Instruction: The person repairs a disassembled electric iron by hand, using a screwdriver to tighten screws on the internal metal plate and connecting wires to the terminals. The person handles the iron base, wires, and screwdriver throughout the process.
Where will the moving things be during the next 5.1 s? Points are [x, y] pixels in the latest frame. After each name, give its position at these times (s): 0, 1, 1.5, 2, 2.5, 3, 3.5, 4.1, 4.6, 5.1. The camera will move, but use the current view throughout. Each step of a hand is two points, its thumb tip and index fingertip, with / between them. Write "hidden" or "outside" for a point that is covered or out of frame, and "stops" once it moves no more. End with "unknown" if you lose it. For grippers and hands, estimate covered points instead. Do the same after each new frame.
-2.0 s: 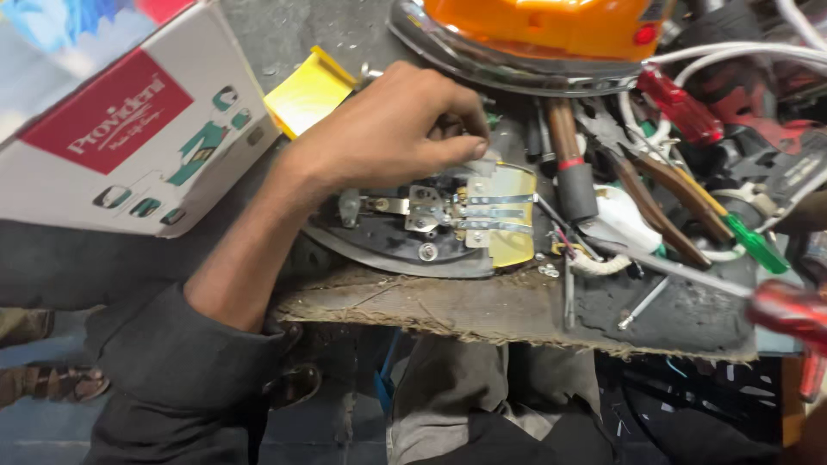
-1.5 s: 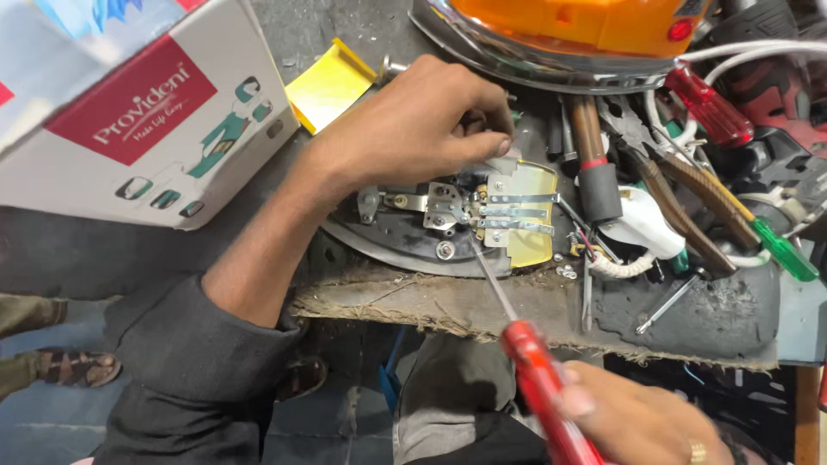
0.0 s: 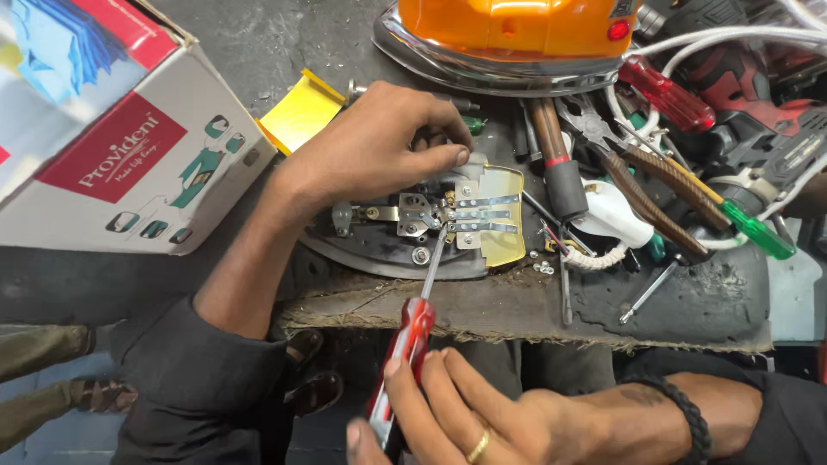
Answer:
large red screwdriver with black-taped handle: [412, 333] [386, 112] [567, 49] outside outside outside outside [619, 33] [611, 93] [589, 121]
small silver screw: hidden hidden [476, 163] [480, 112] [481, 103] [476, 98] [481, 104] [488, 136] [486, 190] [468, 205]
left hand: [460, 154]/[463, 137] [452, 129]/[461, 49] [464, 89]/[489, 108] [471, 115]/[490, 114] [478, 116]/[489, 115] [467, 110]/[471, 124] [469, 115]/[474, 130] [473, 141]/[481, 147] [452, 179]/[466, 167] [440, 209]/[461, 187]
right hand: [380, 407]/[353, 411] [407, 103]/outside outside outside outside outside outside outside [712, 28]/outside [580, 106]/outside

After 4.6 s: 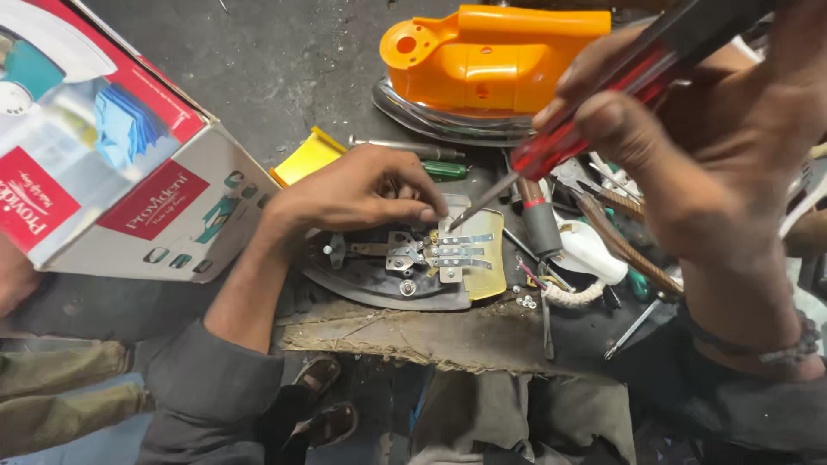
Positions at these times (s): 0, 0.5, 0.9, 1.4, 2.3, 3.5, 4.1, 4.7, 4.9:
large red screwdriver with black-taped handle: [545, 150] [498, 176] [489, 173] [471, 193] [478, 209] hidden [463, 213] [472, 217] [474, 228]
small silver screw: [448, 229] [432, 241] [431, 239] [432, 239] hidden hidden hidden hidden hidden
left hand: [430, 219]/[445, 209] [422, 245]/[442, 227] [423, 243]/[441, 225] [424, 243]/[439, 221] [411, 216]/[428, 210] [455, 146]/[475, 118] [415, 222]/[425, 194] [418, 232]/[416, 200] [427, 235]/[428, 193]
right hand: [607, 103]/outside [500, 163]/[571, 54] [485, 178]/[545, 71] [457, 221]/[481, 124] [436, 216]/[425, 125] [495, 247]/[448, 186] [458, 238]/[425, 161] [455, 238]/[429, 160] [435, 247]/[437, 165]

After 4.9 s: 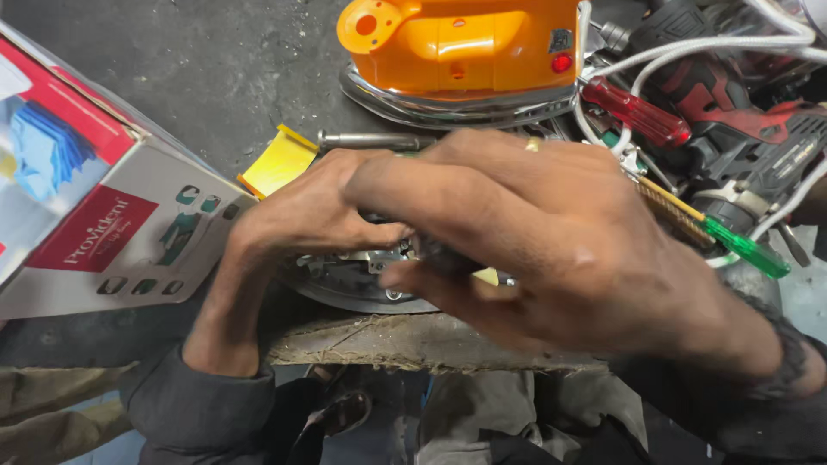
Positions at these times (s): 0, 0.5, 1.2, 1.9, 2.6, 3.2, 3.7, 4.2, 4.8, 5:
large red screwdriver with black-taped handle: [439, 252] [447, 210] [437, 236] [445, 243] [437, 252] [521, 283] [638, 346] [631, 356] [653, 364] [650, 366]
left hand: [408, 234]/[408, 185] [404, 243]/[404, 212] [410, 231]/[413, 168] [405, 243]/[402, 206] [407, 233]/[417, 186] [401, 235]/[414, 219] [402, 222]/[414, 207] [408, 222]/[415, 203] [424, 222]/[429, 204] [423, 223]/[430, 203]
right hand: [399, 270]/[385, 182] [430, 235]/[416, 145] [421, 256]/[394, 167] [468, 269]/[385, 214] [422, 269]/[348, 165] [512, 280]/[556, 146] [709, 367]/[816, 332] [676, 393]/[752, 361] [681, 393]/[770, 367] [681, 391]/[767, 366]

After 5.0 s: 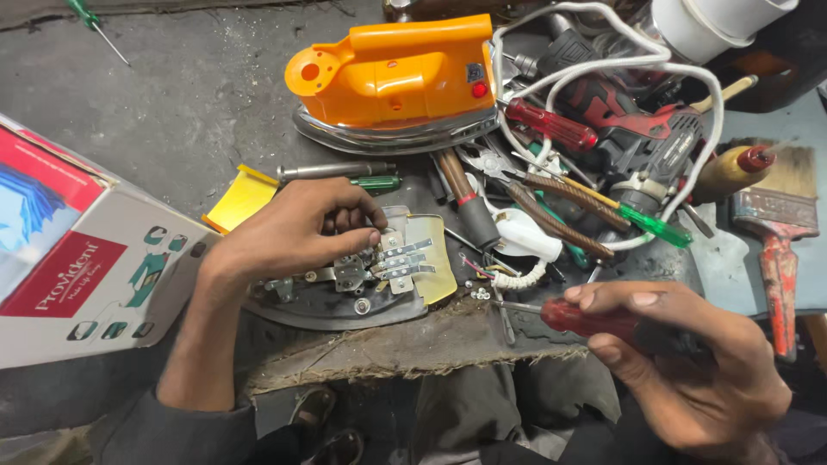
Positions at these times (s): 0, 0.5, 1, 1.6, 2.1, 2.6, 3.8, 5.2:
large red screwdriver with black-taped handle: [572, 316] [572, 315] [574, 305] [483, 212] [456, 185] [419, 182] [531, 228] [520, 260]
small silver screw: hidden hidden [465, 289] [369, 234] [354, 226] [355, 237] [402, 277] [394, 302]
left hand: [372, 240]/[376, 223] [378, 232]/[378, 213] [376, 231]/[378, 221] [372, 253]/[385, 222] [356, 237]/[375, 228] [359, 245]/[373, 244] [364, 298]/[370, 279] [364, 302]/[350, 293]
right hand: [602, 333]/[649, 291] [603, 333]/[644, 289] [632, 317]/[689, 277] [553, 201]/[613, 136] [534, 176]/[563, 107] [451, 141]/[463, 74] [610, 195]/[603, 185] [592, 240]/[638, 163]

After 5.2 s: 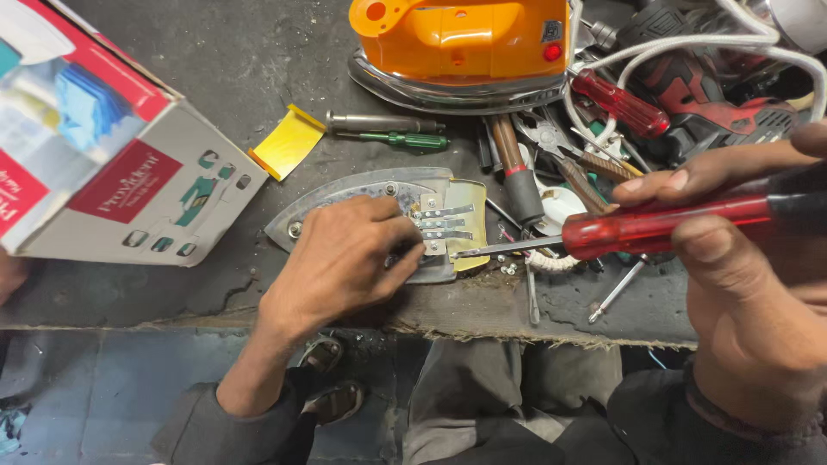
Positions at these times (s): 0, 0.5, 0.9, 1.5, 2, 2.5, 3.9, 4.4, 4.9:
large red screwdriver with black-taped handle: [602, 234] [586, 233] [563, 221] [522, 197] [486, 193] [457, 197] [427, 213] [437, 203] [435, 195]
small silver screw: [454, 256] [445, 257] [434, 248] [418, 230] [412, 227] hidden hidden hidden hidden
right hand: [699, 223]/[780, 143] [678, 213]/[760, 136] [638, 199]/[703, 118] [561, 164]/[641, 84] [502, 186]/[543, 103] [457, 211]/[457, 150] [427, 238]/[398, 154] [409, 221]/[383, 123] [438, 227]/[431, 144]

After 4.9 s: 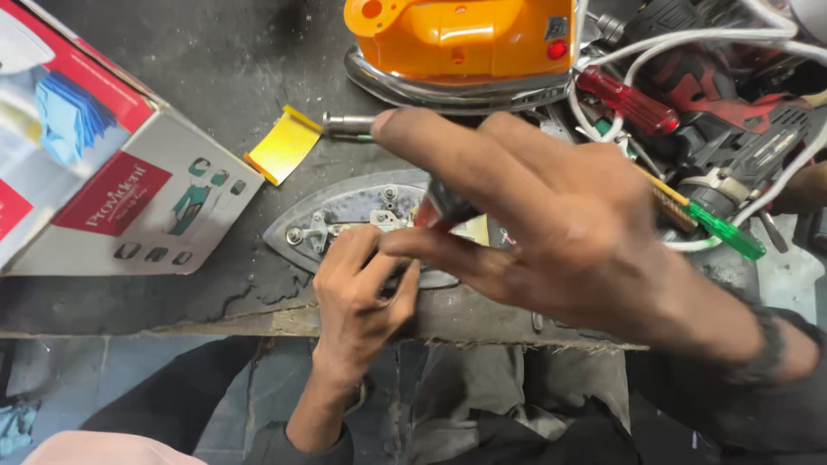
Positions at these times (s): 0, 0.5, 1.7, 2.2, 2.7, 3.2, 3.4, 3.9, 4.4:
large red screwdriver with black-taped handle: [437, 209] [441, 221] [440, 235] [438, 220] [434, 233] [454, 194] [444, 246] [414, 258] [465, 209]
left hand: [411, 264]/[401, 254] [412, 268]/[400, 257] [414, 264]/[403, 248] [411, 257]/[400, 255] [413, 264]/[400, 261] [410, 262]/[399, 261] [411, 264]/[403, 259] [409, 269]/[392, 267] [407, 238]/[400, 231]
right hand: [439, 241]/[432, 157] [409, 261]/[371, 174] [398, 233]/[354, 143] [453, 252]/[400, 190] [459, 259]/[396, 210] [391, 210]/[377, 107] [463, 276]/[390, 228] [457, 262]/[369, 218] [439, 225]/[428, 143]

